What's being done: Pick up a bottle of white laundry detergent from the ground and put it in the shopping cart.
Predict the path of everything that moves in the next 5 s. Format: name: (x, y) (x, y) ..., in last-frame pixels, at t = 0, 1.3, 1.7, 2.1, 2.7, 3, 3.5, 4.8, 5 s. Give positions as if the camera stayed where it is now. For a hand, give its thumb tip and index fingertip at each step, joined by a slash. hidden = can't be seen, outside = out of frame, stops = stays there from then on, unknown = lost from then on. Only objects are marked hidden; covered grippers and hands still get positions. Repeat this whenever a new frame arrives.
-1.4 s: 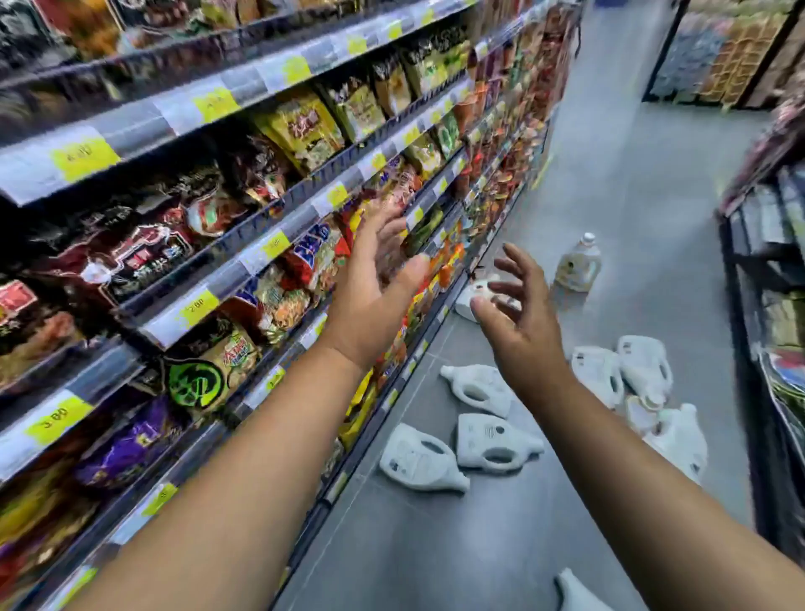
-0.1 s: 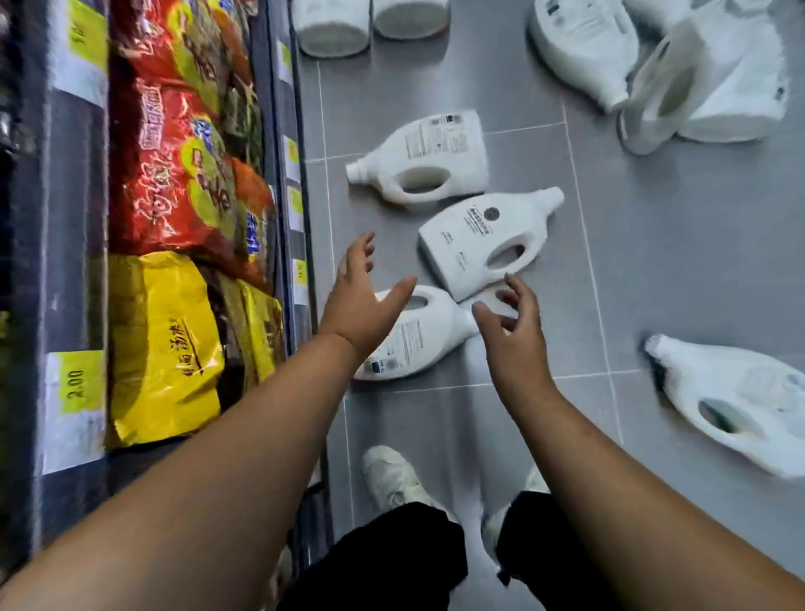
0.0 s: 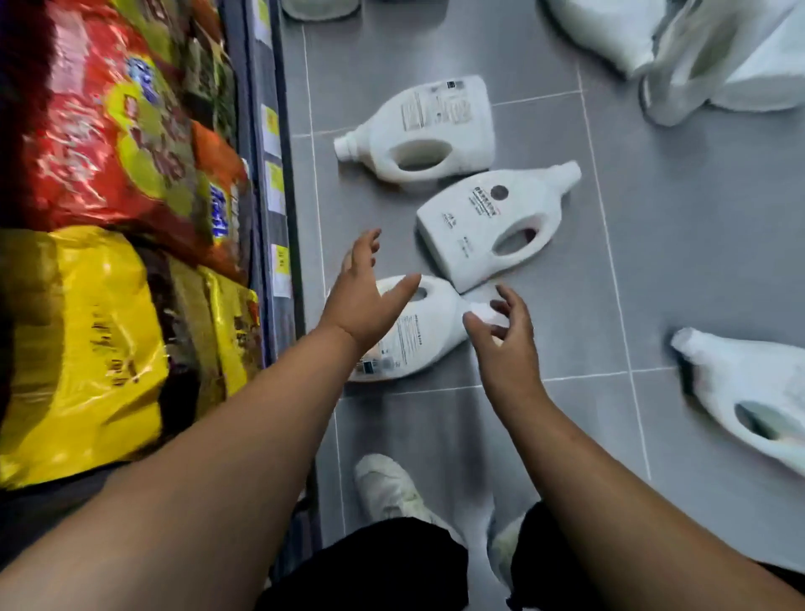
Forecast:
white laundry detergent bottle: (415, 330) (415, 328) (503, 318) hidden hidden hidden hidden hidden hidden
left hand: (413, 275)/(377, 231) (413, 277)/(394, 278) (496, 204)/(461, 207) unknown
right hand: (468, 314)/(493, 283) (433, 303)/(479, 275) (571, 262)/(674, 174) unknown

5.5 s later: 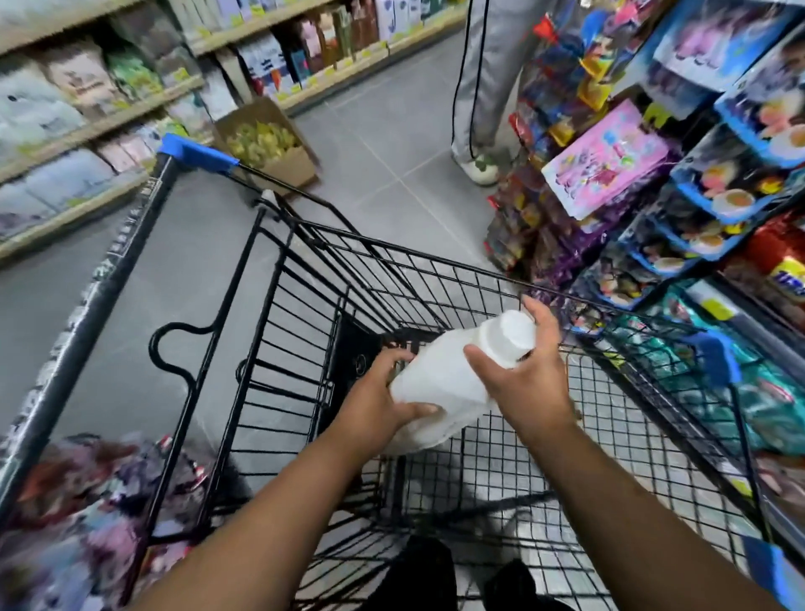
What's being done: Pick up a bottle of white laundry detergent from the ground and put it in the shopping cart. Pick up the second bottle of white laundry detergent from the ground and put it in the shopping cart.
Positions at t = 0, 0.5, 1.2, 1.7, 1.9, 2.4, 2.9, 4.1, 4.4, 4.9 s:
white laundry detergent bottle: (447, 384) (455, 365) (439, 340) (461, 351) stops
left hand: (436, 411)/(418, 361) (438, 384)/(431, 345) (417, 357)/(423, 321) (465, 361)/(450, 299) (551, 377)/(539, 304) outside unknown
right hand: (466, 351)/(518, 299) (461, 346)/(503, 310) (434, 335)/(466, 308) (496, 340)/(541, 298) (624, 372)/(683, 328) unknown

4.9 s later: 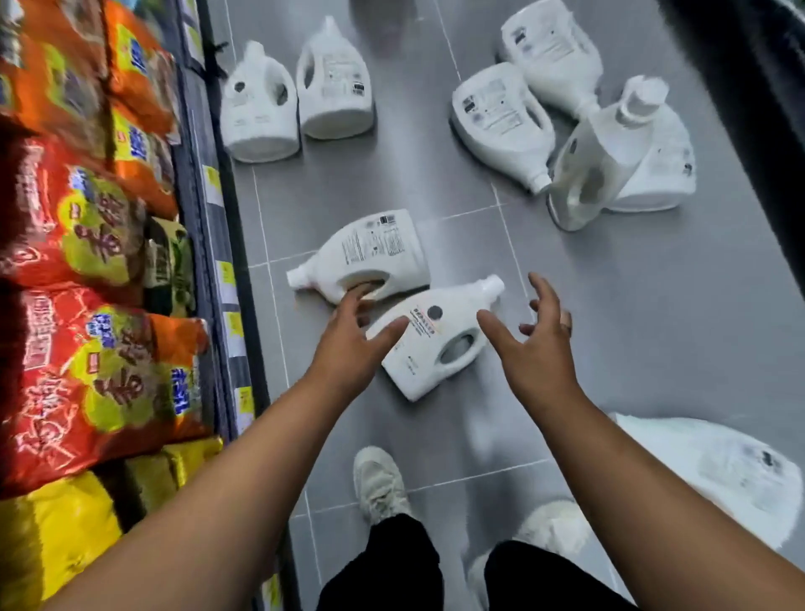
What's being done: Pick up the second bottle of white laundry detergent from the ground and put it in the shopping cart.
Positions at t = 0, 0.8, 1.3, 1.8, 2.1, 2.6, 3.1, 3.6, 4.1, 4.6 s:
white laundry detergent bottle: (434, 336) (431, 338) (434, 340) (481, 303) outside hidden hidden hidden hidden hidden
left hand: (408, 320)/(382, 285) (402, 334)/(387, 317) (403, 336)/(380, 317) (434, 292)/(415, 257) outside unknown
right hand: (480, 313)/(528, 271) (455, 313)/(483, 286) (458, 314)/(486, 285) (534, 273)/(590, 231) outside unknown

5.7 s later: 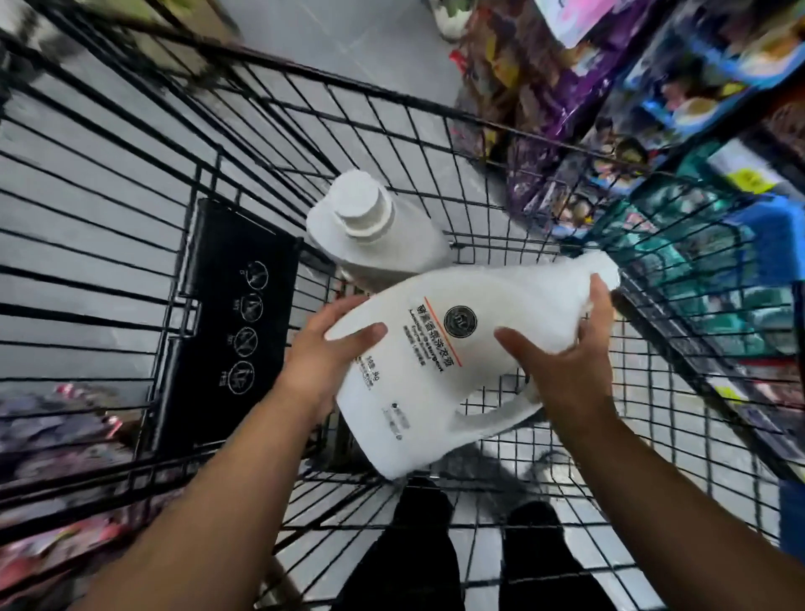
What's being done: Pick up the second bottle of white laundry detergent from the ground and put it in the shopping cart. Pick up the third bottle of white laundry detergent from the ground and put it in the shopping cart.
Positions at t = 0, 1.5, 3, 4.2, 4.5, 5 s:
white laundry detergent bottle: (447, 357) (422, 386) (389, 361) (421, 410) (421, 410) hidden
left hand: (382, 332)/(368, 305) (432, 397)/(433, 320) (364, 406)/(349, 323) (518, 478)/(454, 234) unknown
right hand: (499, 333)/(587, 270) (441, 373)/(488, 307) (412, 414)/(405, 319) (625, 451)/(697, 275) unknown

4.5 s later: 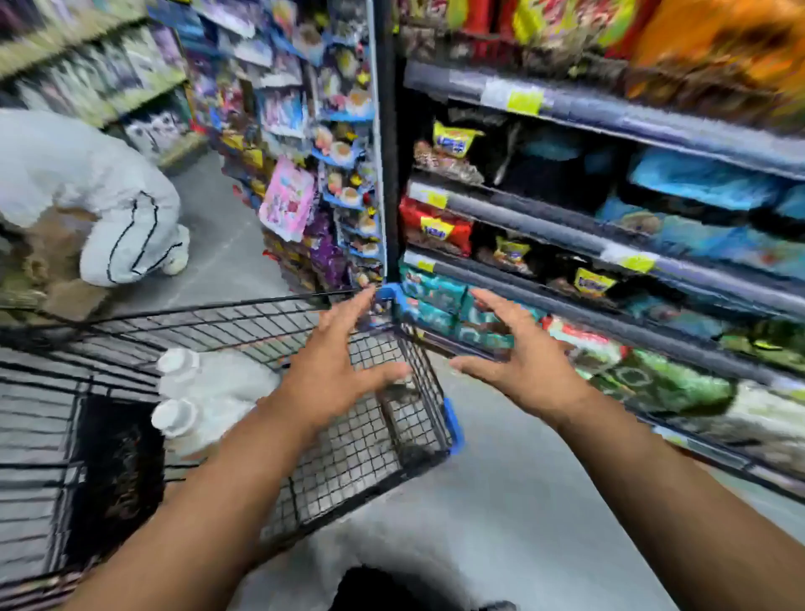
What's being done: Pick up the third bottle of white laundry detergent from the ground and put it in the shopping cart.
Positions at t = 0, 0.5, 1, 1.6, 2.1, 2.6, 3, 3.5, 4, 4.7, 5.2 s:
left hand: (410, 368)/(379, 285) outside outside outside outside outside outside outside outside unknown
right hand: (449, 362)/(465, 290) outside outside unknown

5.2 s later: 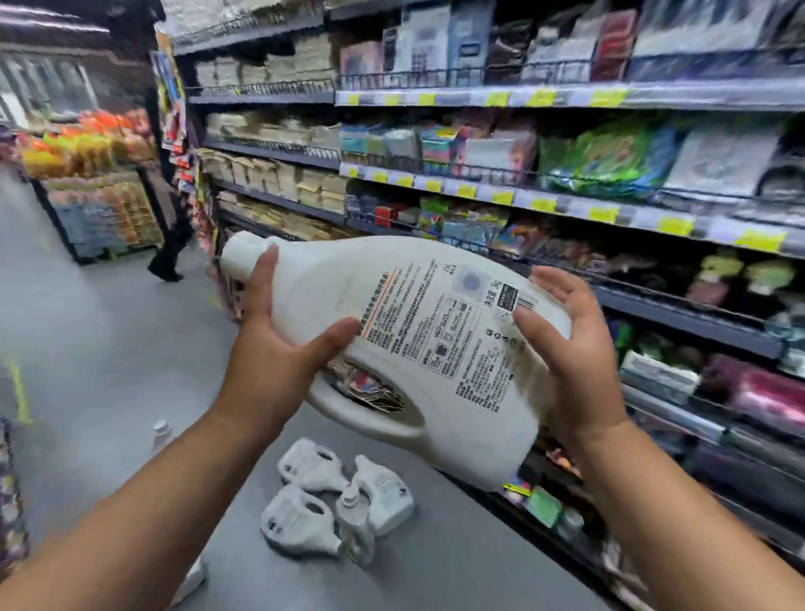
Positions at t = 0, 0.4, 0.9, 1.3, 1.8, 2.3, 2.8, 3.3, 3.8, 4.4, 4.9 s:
white laundry detergent bottle: (409, 350) outside hidden hidden hidden hidden hidden hidden hidden hidden hidden
left hand: (351, 326)/(276, 238) outside unknown
right hand: (512, 315)/(528, 274) outside unknown

